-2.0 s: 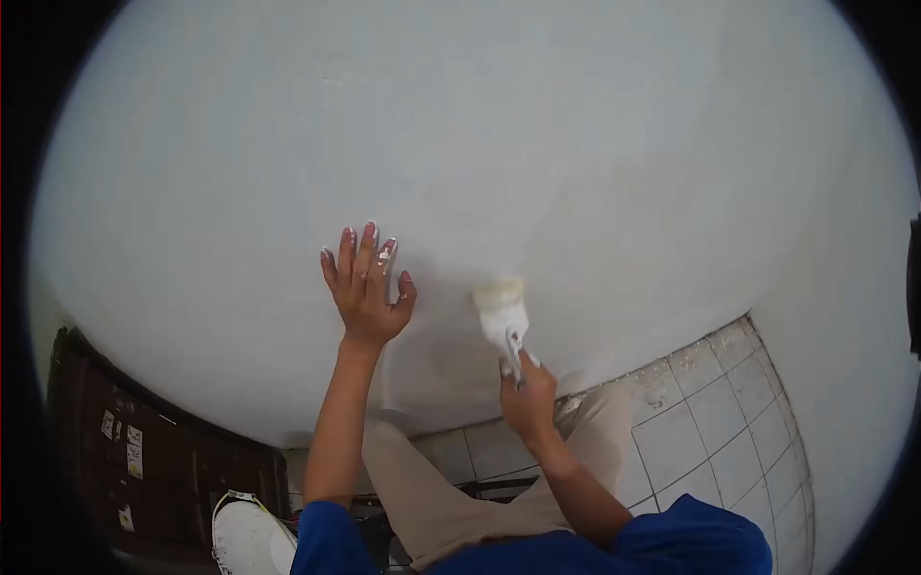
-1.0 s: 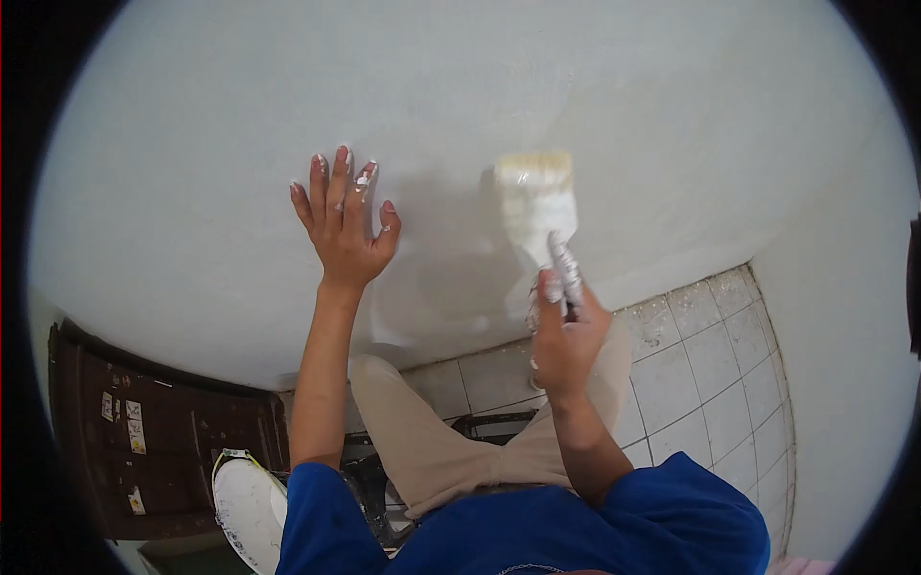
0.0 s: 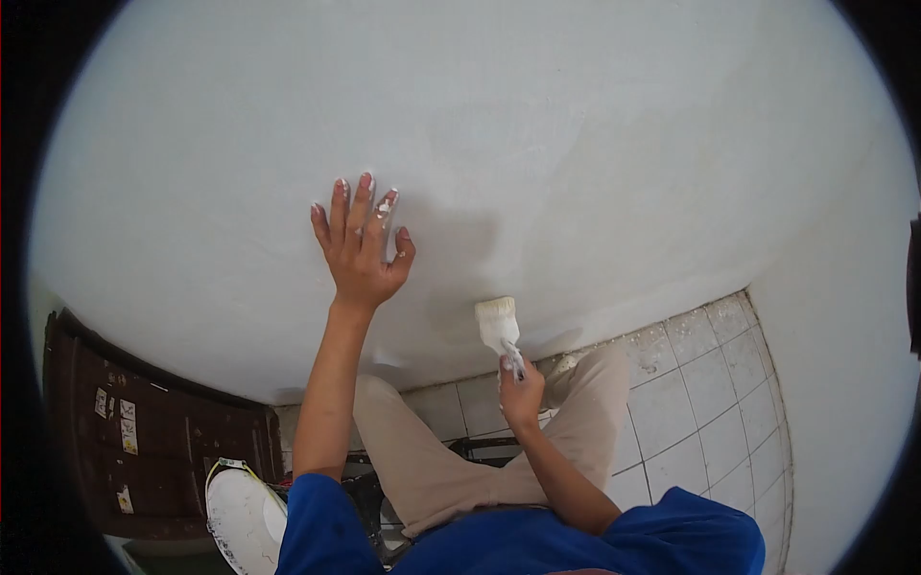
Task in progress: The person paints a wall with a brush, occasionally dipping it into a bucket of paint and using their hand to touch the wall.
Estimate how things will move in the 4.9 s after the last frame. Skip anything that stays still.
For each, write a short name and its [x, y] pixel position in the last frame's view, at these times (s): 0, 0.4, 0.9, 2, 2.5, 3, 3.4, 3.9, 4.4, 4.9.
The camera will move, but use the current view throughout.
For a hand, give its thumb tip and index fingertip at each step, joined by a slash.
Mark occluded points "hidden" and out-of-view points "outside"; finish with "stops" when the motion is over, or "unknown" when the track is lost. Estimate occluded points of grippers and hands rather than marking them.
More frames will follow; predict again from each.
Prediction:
white paint brush: [499, 332] [501, 314] [502, 308] [494, 307] [483, 312] [489, 218] [517, 249] [486, 298] [473, 316] [475, 316]
left hand: [397, 226]/[387, 193] [396, 228]/[392, 194] [394, 225]/[385, 189] [396, 226]/[390, 194] [397, 230]/[390, 194] [395, 232]/[389, 199] [395, 238]/[389, 205] [394, 235]/[389, 205] [392, 240]/[388, 209] [389, 248]/[385, 215]
right hand: [506, 356]/[503, 352] [508, 339]/[506, 343] [510, 335]/[506, 347] [502, 329]/[502, 329] [491, 336]/[491, 338] [496, 266]/[496, 268] [526, 294]/[522, 296] [493, 332]/[488, 336] [476, 341]/[475, 343] [482, 347]/[477, 348]

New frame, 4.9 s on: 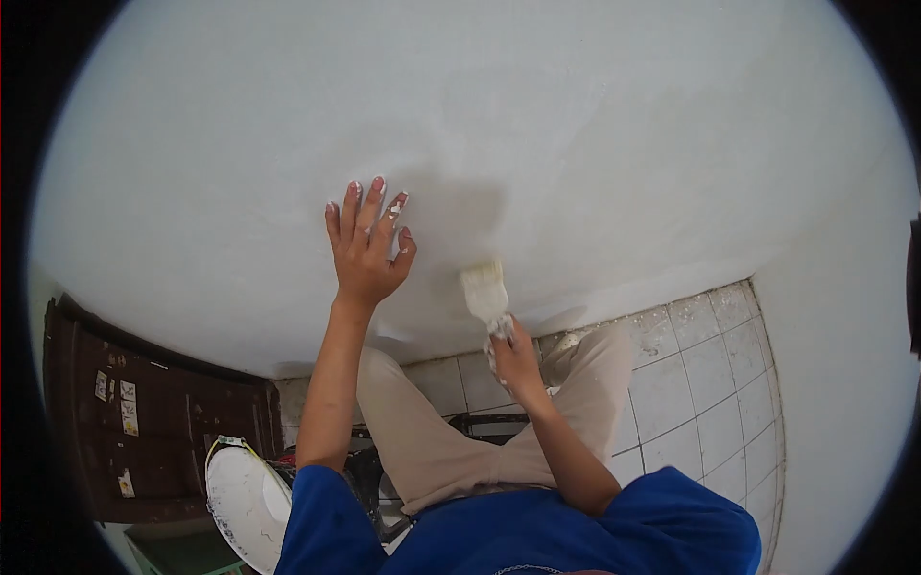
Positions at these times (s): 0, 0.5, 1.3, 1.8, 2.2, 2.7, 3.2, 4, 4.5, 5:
white paint brush: [488, 300] [472, 288] [492, 305] [471, 327] [480, 256] [479, 248] [474, 266] [483, 276] [479, 277] [465, 298]
right hand: [494, 333]/[488, 334] [479, 320]/[474, 319] [493, 335]/[487, 333] [474, 349]/[470, 349] [485, 305]/[476, 307] [480, 292]/[472, 286] [476, 300]/[470, 301] [485, 315]/[478, 316] [482, 312]/[476, 309] [472, 331]/[468, 332]

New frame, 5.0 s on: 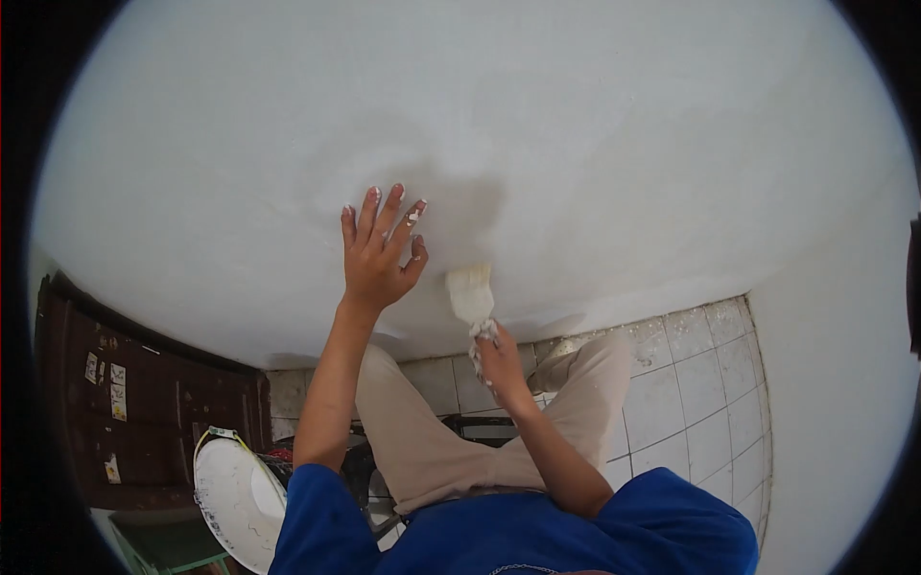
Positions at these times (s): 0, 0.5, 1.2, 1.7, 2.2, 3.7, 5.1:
white paint brush: [472, 302] [497, 314] [529, 296] [566, 257] [579, 228] [498, 262] [462, 313]
right hand: [477, 335]/[473, 336] [500, 347]/[495, 349] [531, 326]/[521, 331] [560, 301]/[548, 306] [567, 280]/[553, 275] [509, 310]/[524, 287] [472, 336]/[465, 337]

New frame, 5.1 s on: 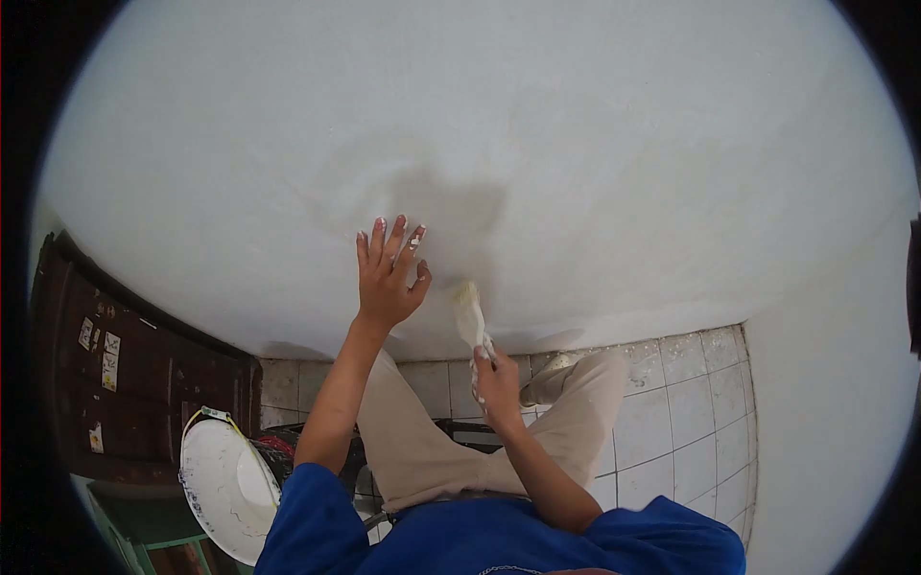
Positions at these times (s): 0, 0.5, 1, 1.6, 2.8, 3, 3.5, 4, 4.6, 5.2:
white paint brush: [471, 323] [472, 310] [510, 221] [495, 257] [478, 294] [529, 223] [494, 296] [479, 311] [481, 296] [479, 298]
right hand: [479, 346]/[471, 347] [477, 341]/[473, 339] [516, 268]/[497, 270] [504, 294]/[489, 299] [479, 327]/[485, 314] [511, 275]/[517, 258] [494, 329]/[493, 322] [480, 331]/[480, 330] [485, 328]/[485, 325] [487, 325]/[485, 319]

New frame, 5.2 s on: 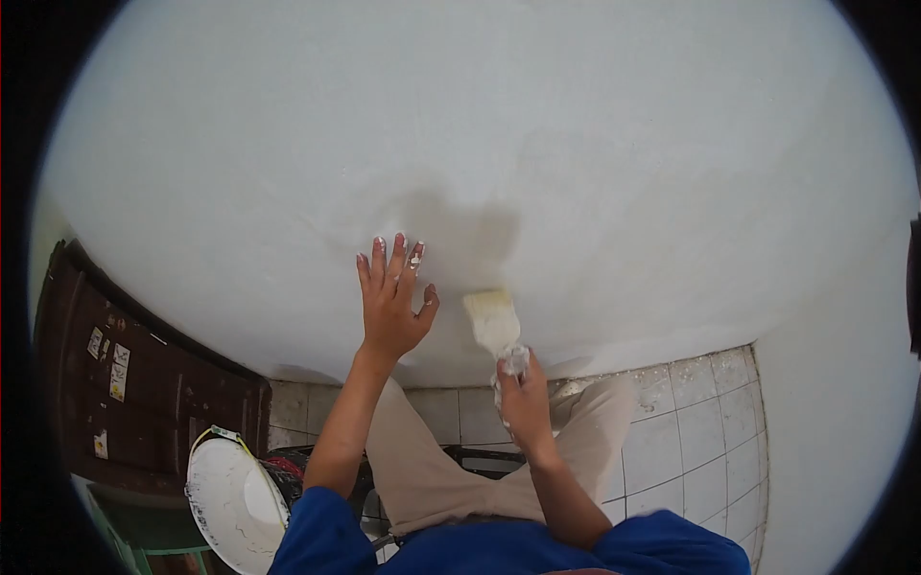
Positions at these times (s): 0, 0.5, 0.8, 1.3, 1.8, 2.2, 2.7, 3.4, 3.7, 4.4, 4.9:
white paint brush: [497, 331] [505, 284] [511, 305] [506, 338] [652, 232] [648, 270] [556, 333] [533, 312] [511, 224] [496, 273] [498, 217]
right hand: [505, 357]/[502, 351] [495, 325]/[501, 312] [515, 349]/[516, 342] [507, 366]/[509, 360] [651, 280]/[645, 280] [649, 315]/[641, 312] [558, 360]/[552, 360] [527, 359]/[521, 354] [505, 277]/[497, 273] [481, 317]/[483, 306] [485, 289]/[487, 276]

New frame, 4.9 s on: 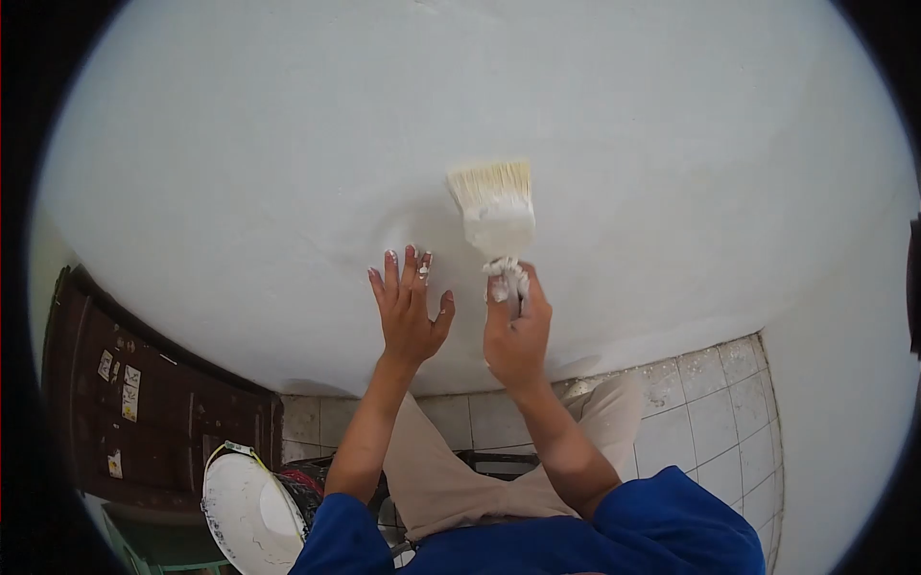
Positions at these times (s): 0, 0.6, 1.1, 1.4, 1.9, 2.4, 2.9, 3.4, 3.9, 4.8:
white paint brush: [499, 226] [491, 298] [488, 298] [468, 348] [463, 295] [480, 298] [476, 282] [470, 331] [488, 391] [564, 334]
left hand: [444, 293]/[426, 257] [435, 297]/[421, 264] [431, 329]/[425, 296] [436, 349]/[423, 315] [437, 370]/[417, 336] [433, 369]/[412, 336] unknown
right hand: [491, 296]/[492, 283] [490, 339]/[498, 326] [492, 338]/[490, 332] [473, 365]/[479, 354] [465, 340]/[467, 330] [475, 339]/[472, 333] [467, 331]/[466, 327] [471, 369]/[472, 361] [487, 400]/[484, 398] [564, 364]/[561, 359]

